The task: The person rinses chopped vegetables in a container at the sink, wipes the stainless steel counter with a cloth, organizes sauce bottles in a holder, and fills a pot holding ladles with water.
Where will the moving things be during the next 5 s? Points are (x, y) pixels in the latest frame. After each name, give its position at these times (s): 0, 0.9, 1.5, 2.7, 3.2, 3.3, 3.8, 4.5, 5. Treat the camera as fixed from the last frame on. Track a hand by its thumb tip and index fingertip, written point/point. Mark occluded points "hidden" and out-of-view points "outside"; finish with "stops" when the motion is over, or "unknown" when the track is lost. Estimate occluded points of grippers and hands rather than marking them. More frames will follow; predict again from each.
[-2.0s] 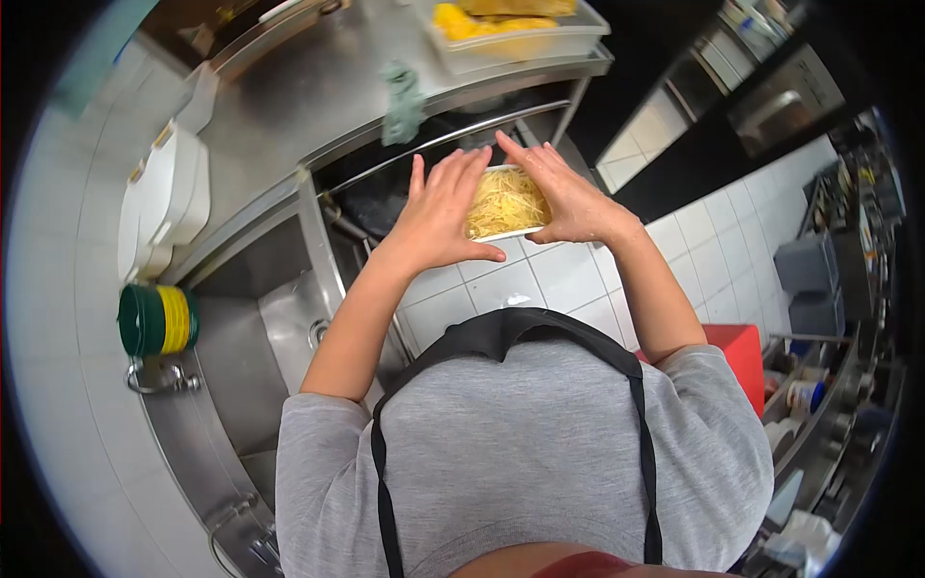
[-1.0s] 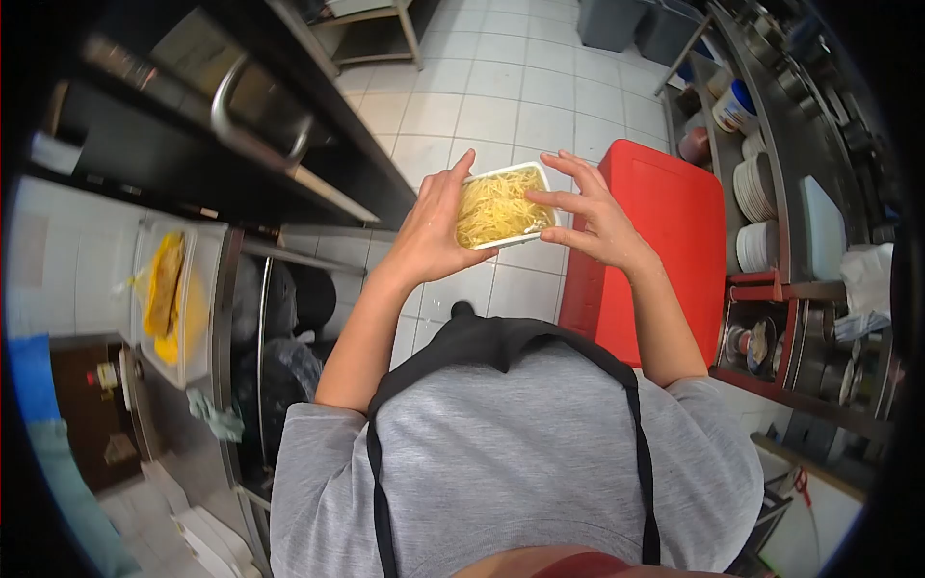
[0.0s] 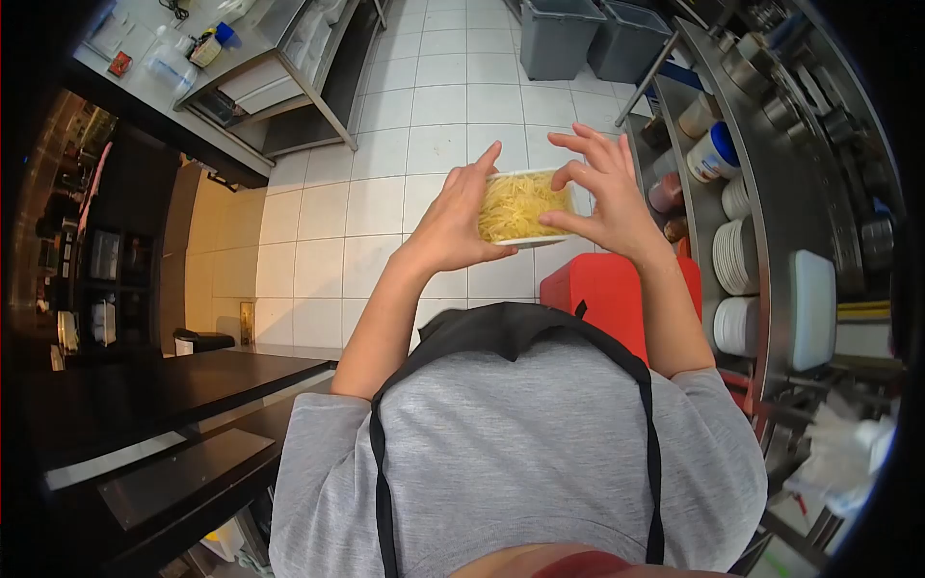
white tub of shredded yellow food: (523, 208) outside outside outside outside outside outside outside outside
left hand: (509, 252)/(499, 144) (441, 5)/outside outside outside outside outside outside outside outside
right hand: (549, 209)/(567, 194) outside outside outside outside outside outside outside outside

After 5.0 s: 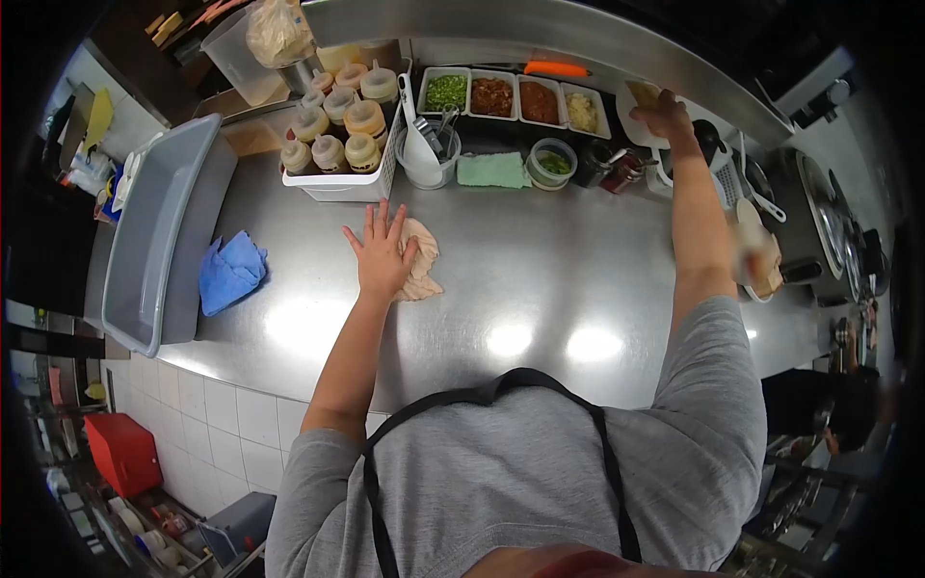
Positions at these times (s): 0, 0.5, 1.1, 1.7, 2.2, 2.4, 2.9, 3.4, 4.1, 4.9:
white tub of shredded yellow food: (645, 107) (627, 111) (624, 121) stops
clear cup of chopped greens: (552, 160) (552, 160) (552, 160) (552, 160) (552, 160) (552, 160) (552, 160) (552, 160) (552, 160) (451, 277)
left hand: (412, 239)/(400, 207) (413, 240)/(400, 208) (413, 240)/(398, 211) (413, 240)/(400, 215) (412, 239)/(402, 216) (412, 238)/(401, 216) (412, 238)/(402, 216) (413, 238)/(402, 216) (414, 241)/(396, 211) (449, 311)/(443, 279)
right hand: (633, 115)/(663, 93) (612, 114)/(651, 96) (605, 107)/(629, 90) (595, 89)/(596, 90) (587, 84)/(589, 93) (584, 83)/(586, 91) (596, 88)/(599, 102) (598, 136)/(597, 132) (485, 180)/(493, 167) (470, 290)/(465, 265)

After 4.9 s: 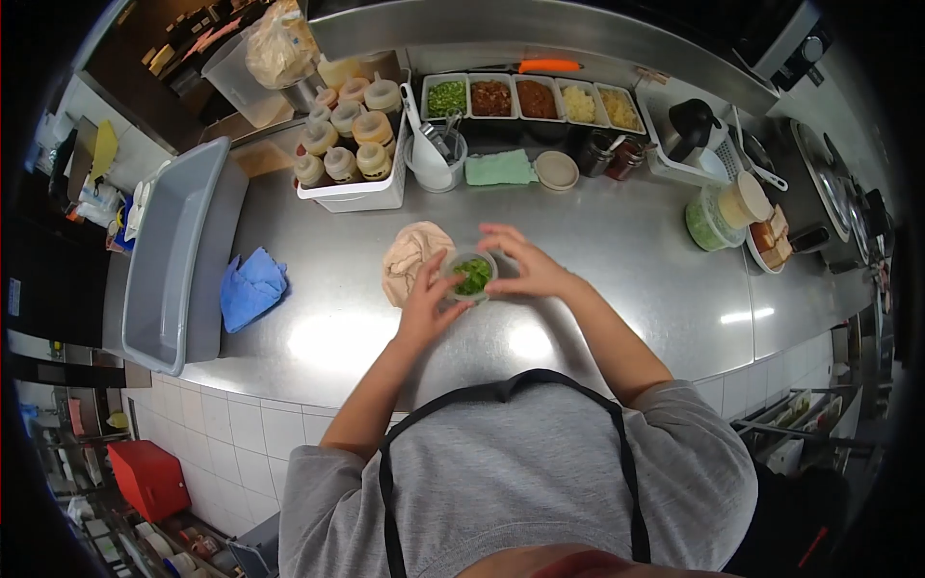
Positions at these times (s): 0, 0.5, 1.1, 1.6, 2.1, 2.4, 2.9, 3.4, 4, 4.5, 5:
clear cup of chopped greens: (470, 273) (377, 360) (232, 491) (164, 471) (155, 489) (114, 468) (105, 459) (83, 437) (79, 425) (61, 395) (57, 379)
clear pot holding white ladle and tongs: (437, 159) (436, 162) (259, 277) (118, 412) (110, 435) (89, 417) (77, 418) (69, 411) (57, 394) (56, 338) (58, 315)
left hand: (470, 305)/(463, 275) (391, 392)/(376, 384) (251, 500)/(240, 501) (176, 479)/(168, 480) (162, 492)/(159, 495) (121, 471)/(119, 473) (109, 460)/(108, 463) (87, 439)/(86, 440) (81, 425)/(81, 427) (65, 397)/(64, 398) (60, 380)/(59, 382)
right hand: (490, 283)/(482, 259) (447, 181)/(461, 166) (282, 301)/(290, 283) (129, 418)/(120, 408) (117, 436)/(113, 428) (92, 421)/(89, 413) (78, 418)/(76, 412) (70, 413)/(68, 407) (58, 396)/(57, 391) (56, 343)/(55, 338) (57, 325)/(55, 322)

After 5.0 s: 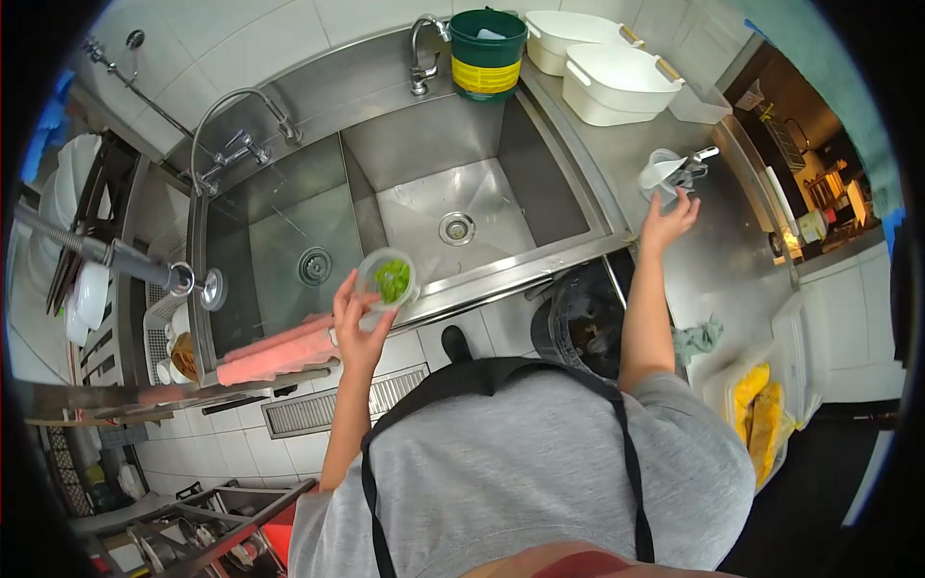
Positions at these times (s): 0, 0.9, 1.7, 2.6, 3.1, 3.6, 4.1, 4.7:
clear cup of chopped greens: (387, 279) (439, 131) (471, 129) (474, 135) (475, 133) (483, 115) (466, 122) (460, 134)
left hand: (394, 310)/(377, 297) (439, 149)/(429, 138) (467, 144)/(458, 133) (466, 138)/(461, 123) (469, 128)/(464, 119) (470, 117)/(472, 99) (456, 118)/(453, 106) (455, 115)/(450, 120)
right hand: (655, 192)/(674, 191) (427, 73)/(438, 71) (467, 121)/(467, 119) (466, 130)/(468, 131) (471, 130)/(478, 132) (473, 113)/(470, 114) (461, 119)/(461, 120) (451, 122)/(447, 132)

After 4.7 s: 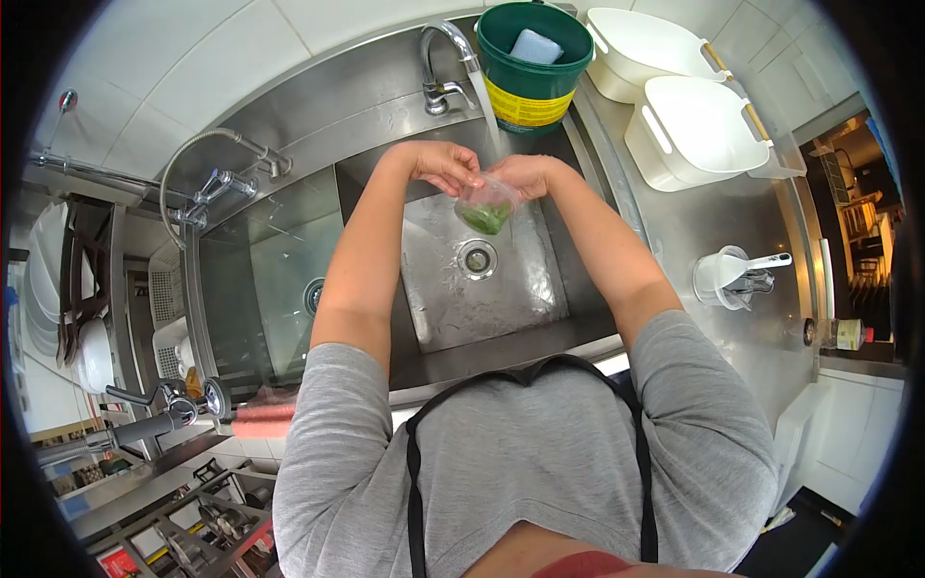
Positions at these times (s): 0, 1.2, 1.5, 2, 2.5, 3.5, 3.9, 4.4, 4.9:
clear cup of chopped greens: (487, 205) (512, 164) (493, 170) (408, 242) (438, 283) (440, 295) (443, 295) (443, 294) (440, 309)
clear pot holding white ladle and tongs: (726, 277) (704, 252) (595, 180) (487, 174) (486, 178) (487, 189) (488, 186) (531, 193) (691, 239)
left hand: (482, 185)/(475, 182) (504, 191)/(489, 173) (486, 199)/(469, 183) (411, 272)/(393, 260) (438, 313)/(421, 302) (443, 324)/(425, 315) (445, 324)/(428, 314) (446, 322)/(427, 313) (442, 338)/(425, 330)
right hand: (477, 184)/(470, 194) (690, 274)/(701, 278) (589, 212)/(607, 207) (499, 201)/(514, 187) (498, 207)/(514, 191) (495, 216)/(509, 202) (497, 213)/(511, 201) (537, 226)/(554, 215) (689, 269)/(703, 270)

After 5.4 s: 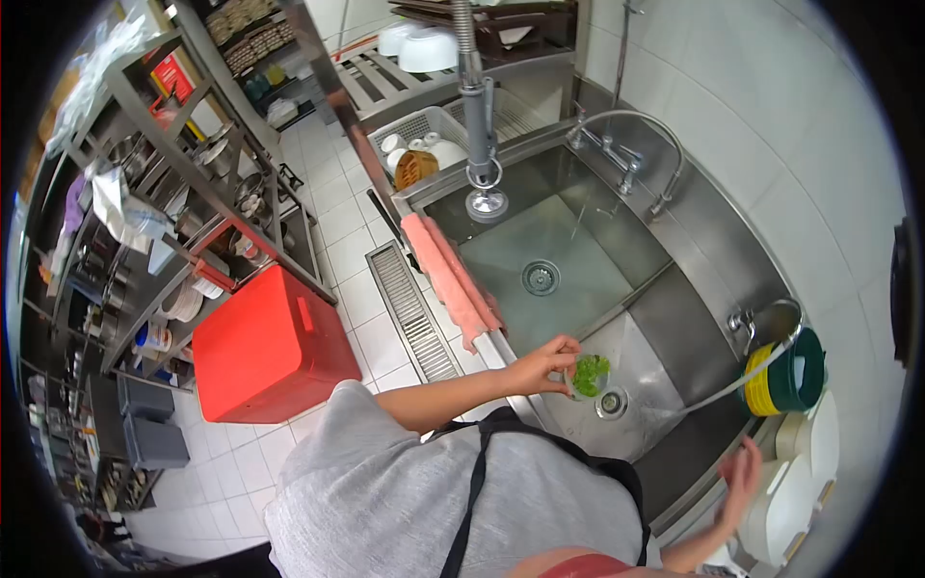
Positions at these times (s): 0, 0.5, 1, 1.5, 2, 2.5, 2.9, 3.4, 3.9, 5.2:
clear cup of chopped greens: (588, 376) (524, 357) (507, 356) (507, 358) (534, 362) (611, 409) (604, 430) (573, 424) (465, 395) (171, 438)
clear pot holding white ladle and tongs: hidden hidden hidden hidden hidden (714, 556) (712, 558) (714, 554) (658, 422) (179, 325)
left hand: (569, 395)/(568, 377) (510, 386)/(502, 369) (498, 386)/(488, 370) (495, 386)/(488, 371) (518, 387)/(512, 370) (588, 429)/(588, 410) (581, 450)/(582, 430) (553, 447)/(547, 428) (456, 423)/(444, 409) (181, 443)/(175, 448)
right hand: (743, 454)/(746, 439) (758, 328)/(751, 323) (751, 343)/(747, 341) (763, 330)/(757, 330) (769, 415)/(774, 394) outside (710, 556)/(730, 572) (701, 554)/(704, 569) (632, 458)/(662, 467) (185, 331)/(181, 313)

